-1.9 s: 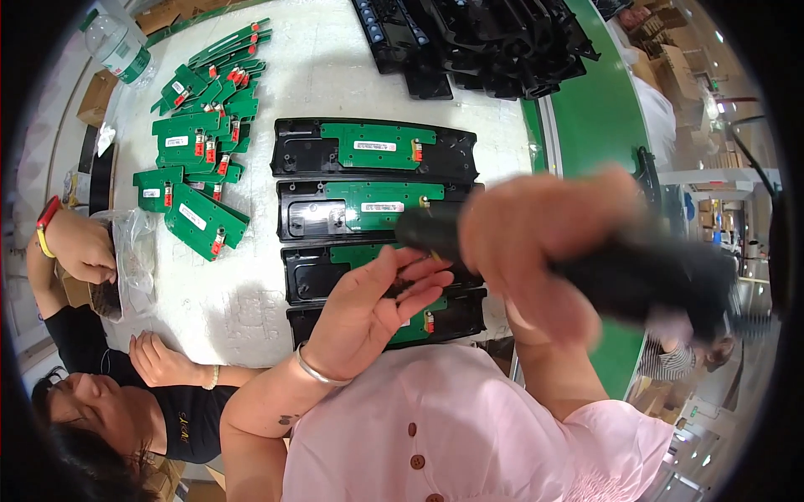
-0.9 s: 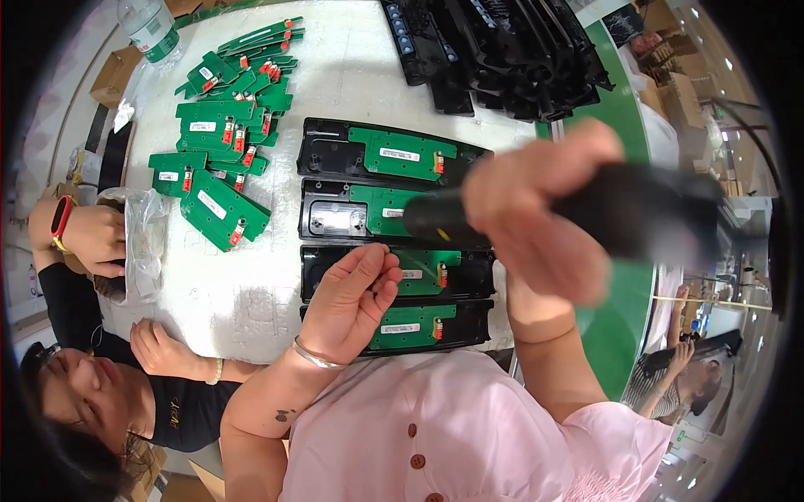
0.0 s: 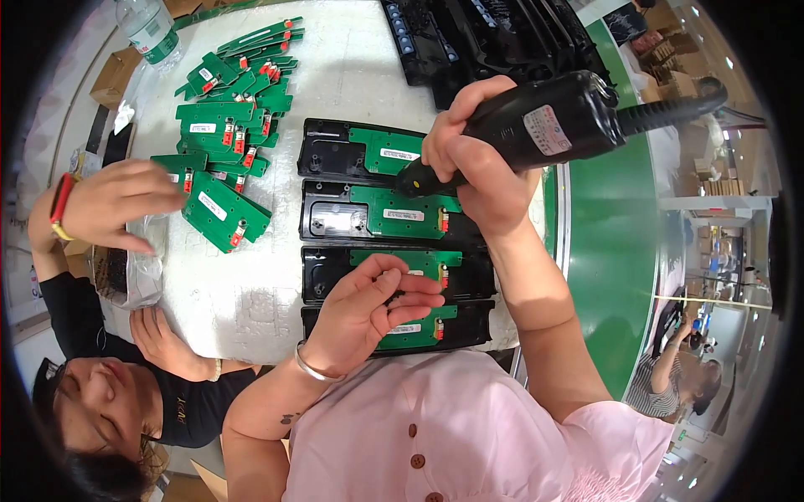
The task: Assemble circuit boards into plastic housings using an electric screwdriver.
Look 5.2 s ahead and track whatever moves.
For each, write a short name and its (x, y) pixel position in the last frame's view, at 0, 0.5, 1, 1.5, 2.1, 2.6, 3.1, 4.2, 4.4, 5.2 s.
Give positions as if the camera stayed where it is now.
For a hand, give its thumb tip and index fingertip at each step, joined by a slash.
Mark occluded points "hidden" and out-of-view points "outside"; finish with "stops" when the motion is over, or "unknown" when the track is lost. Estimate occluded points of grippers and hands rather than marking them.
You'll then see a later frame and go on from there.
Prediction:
black electric screwdriver: (513, 133) (484, 114) (588, 310) (559, 302) (512, 257) (454, 119) (413, 101) (493, 179) (489, 186) (581, 327)
bunch of small black screws: (394, 297) hidden hidden hidden hidden hidden hidden (382, 319) hidden hidden
left hand: (389, 268)/(417, 261) (381, 267)/(391, 259) (364, 248)/(382, 248) (360, 251)/(376, 255) (331, 241)/(363, 232) (371, 280)/(391, 272) (351, 265)/(364, 251) (374, 289)/(402, 287) (383, 295)/(400, 296) (374, 262)/(394, 260)
right hand: (456, 141)/(459, 109) (424, 131)/(429, 111) (585, 388)/(641, 330) (589, 375)/(639, 299) (560, 293)/(587, 221) (393, 123)/(402, 88) (345, 132)/(353, 107) (434, 188)/(447, 145) (415, 196)/(432, 154) (592, 402)/(646, 348)

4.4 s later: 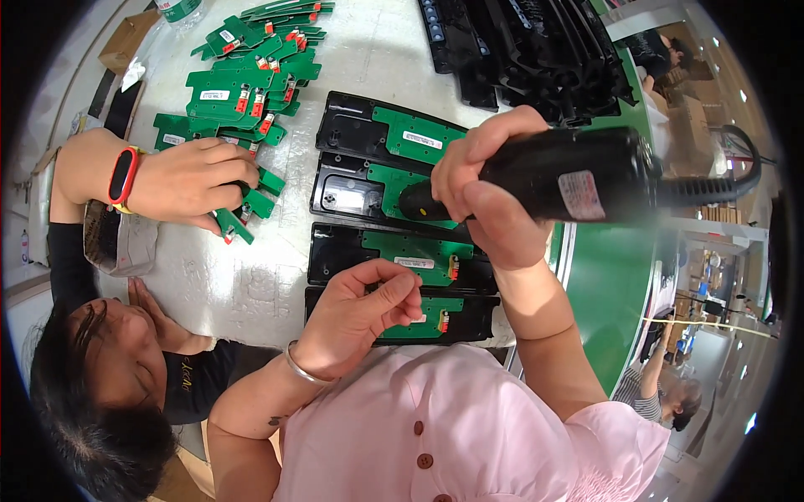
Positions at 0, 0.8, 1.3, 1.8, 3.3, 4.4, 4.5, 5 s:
black electric screwdriver: (534, 179) (620, 321) (616, 323) (571, 220) (588, 175) (635, 322) (628, 329) (591, 231)
left hand: (404, 282)/(419, 284) (397, 247)/(417, 246) (408, 251)/(429, 256) (426, 280)/(448, 276) (440, 272)/(463, 273) (437, 253)/(456, 257) (443, 256)/(469, 267) (443, 280)/(465, 286)
right hand: (458, 181)/(482, 140) (628, 392)/(675, 344) (631, 387)/(673, 343) (526, 210)/(549, 177) (546, 156)/(566, 135) (649, 389)/(679, 351) (641, 398)/(670, 349) (543, 220)/(570, 193)

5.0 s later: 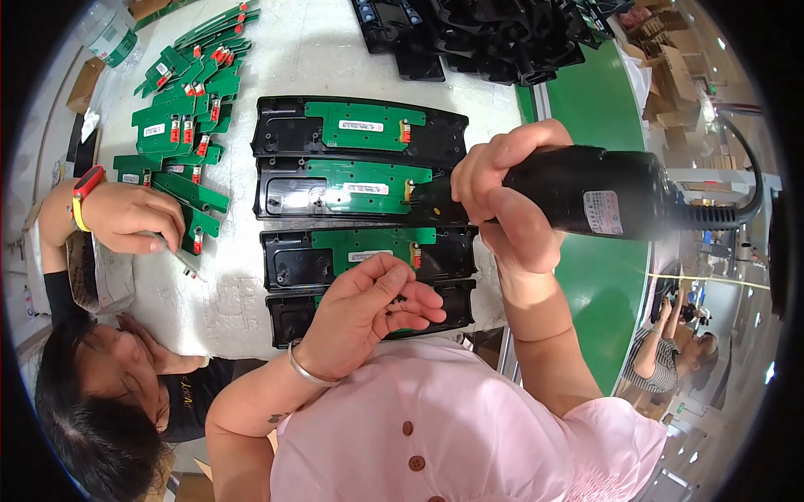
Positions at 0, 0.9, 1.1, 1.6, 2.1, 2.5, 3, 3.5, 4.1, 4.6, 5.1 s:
black electric screwdriver: (546, 193) (612, 318) (612, 319) (574, 154) (562, 135) (624, 309) (585, 365) (545, 276) (525, 271) (574, 372) (537, 240)
bunch of small black screws: (397, 301) hidden hidden (410, 298) (379, 273) (386, 295) (396, 322) (406, 330) (398, 328) (391, 327) hidden
left hand: (394, 269)/(422, 271) (392, 254)/(408, 247) (400, 253)/(419, 253) (408, 263)/(438, 266) (405, 263)/(417, 257) (404, 262)/(420, 257) (395, 281)/(413, 282) (407, 301)/(434, 300) (389, 299)/(400, 290) (384, 283)/(404, 287) (396, 294)/(419, 286)
right hand: (483, 188)/(511, 150) (629, 390)/(678, 342) (624, 400)/(670, 351) (540, 141)/(551, 112) (509, 129)/(519, 111) (640, 370)/(680, 320) (584, 445)/(634, 400) (506, 276)/(525, 228) (455, 283)/(486, 239) (580, 463)/(628, 408) (496, 241)/(507, 195)

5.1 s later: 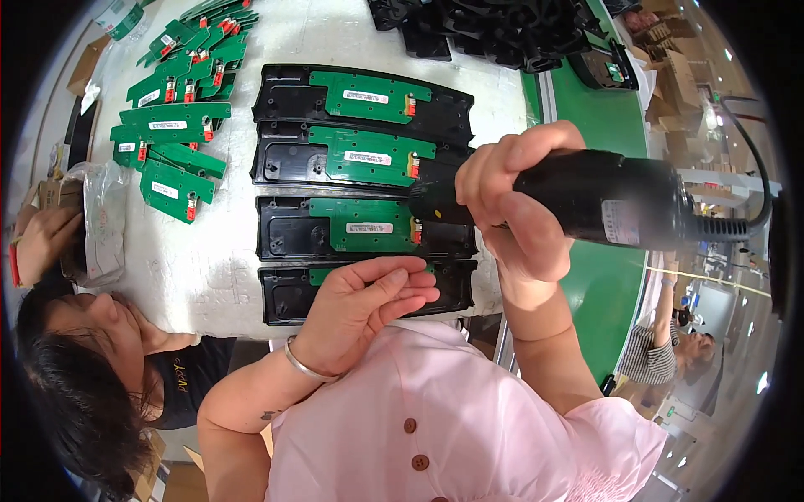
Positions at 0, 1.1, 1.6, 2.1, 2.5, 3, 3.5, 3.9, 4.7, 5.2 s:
black electric screwdriver: (553, 198) (593, 367) (556, 265) (557, 243) (577, 296) (587, 343) (573, 204) (558, 182) (531, 328) (489, 248)
bunch of small black screws: hidden hidden (402, 327) hidden hidden hidden (390, 299) (367, 286) (385, 297) (378, 308)
left hand: (397, 266)/(420, 260) (397, 279)/(424, 278) (403, 308)/(427, 307) (419, 316)/(431, 320) (403, 285)/(417, 275) (403, 266)/(422, 270) (387, 272)/(414, 271) (397, 280)/(406, 272) (375, 268)/(408, 270) (373, 279)/(400, 283)
right hand: (511, 198)/(521, 151) (597, 455)/(641, 406) (526, 264)/(537, 208) (499, 241)/(516, 201) (541, 323)/(573, 271) (599, 418)/(632, 377) (543, 196)/(549, 153) (510, 177)/(525, 153) (542, 412)/(585, 353) (440, 257)/(460, 203)

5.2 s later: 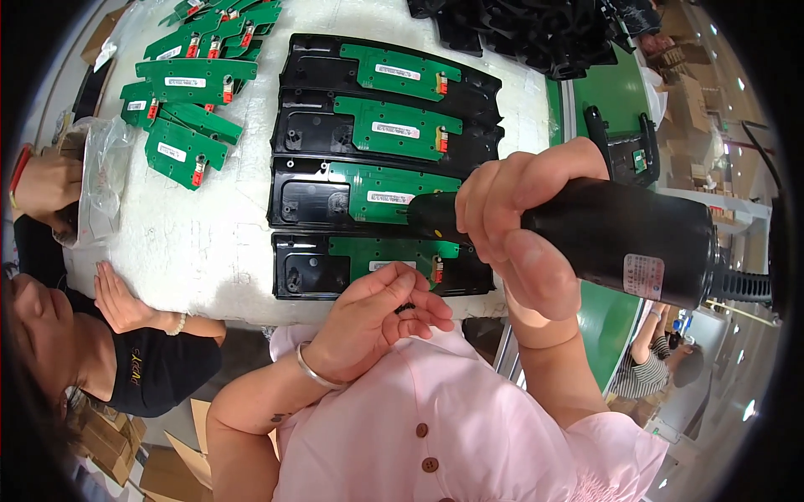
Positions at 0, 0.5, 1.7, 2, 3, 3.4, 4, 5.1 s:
black electric screwdriver: (565, 232) (554, 245) (605, 377) (616, 378) (603, 316) (568, 235) (582, 235) (659, 336)
bunch of small black screws: (404, 307) (407, 291) (407, 295) (415, 295) (441, 294) (435, 310) (400, 295) hidden
left hand: (404, 273)/(433, 281) (412, 259)/(441, 261) (408, 257)/(434, 250) (417, 265)/(434, 255) (431, 267)/(469, 258) (434, 278)/(464, 286) (433, 285)/(455, 274) (439, 272)/(469, 261)
right hand: (509, 239)/(535, 180) (505, 255)/(530, 199) (607, 457)/(665, 420) (619, 459)/(676, 418) (607, 373)/(659, 303) (524, 232)/(531, 163) (506, 258)/(544, 182) (673, 448)/(729, 366)

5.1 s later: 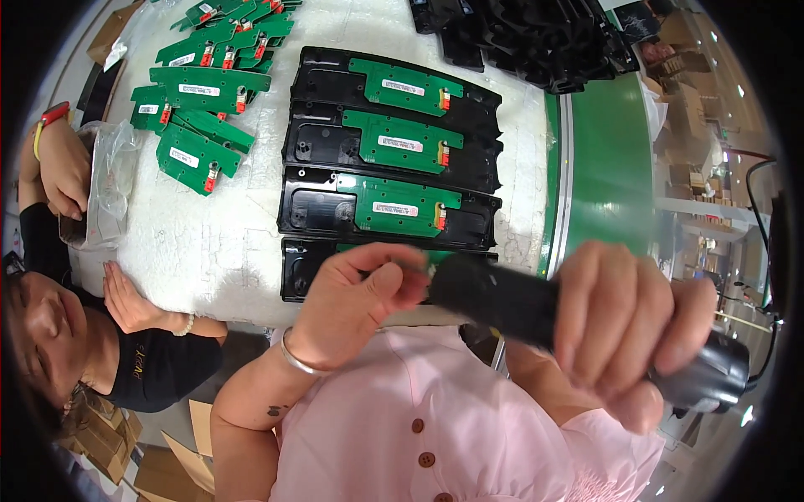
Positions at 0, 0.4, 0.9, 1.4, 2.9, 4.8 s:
black electric screwdriver: (590, 323) (541, 189) (524, 173) (597, 347) (613, 327) (458, 114)
left hand: (388, 272)/(415, 261) (405, 280)/(430, 283) (382, 261)/(397, 252) (375, 246)/(401, 249) (374, 260)/(390, 255) (402, 269)/(420, 264)
right hand: (617, 416)/(664, 346) (503, 181)/(507, 125) (442, 175)/(466, 132) (607, 474)/(664, 398) (639, 426)/(698, 356) (373, 131)/(400, 93)

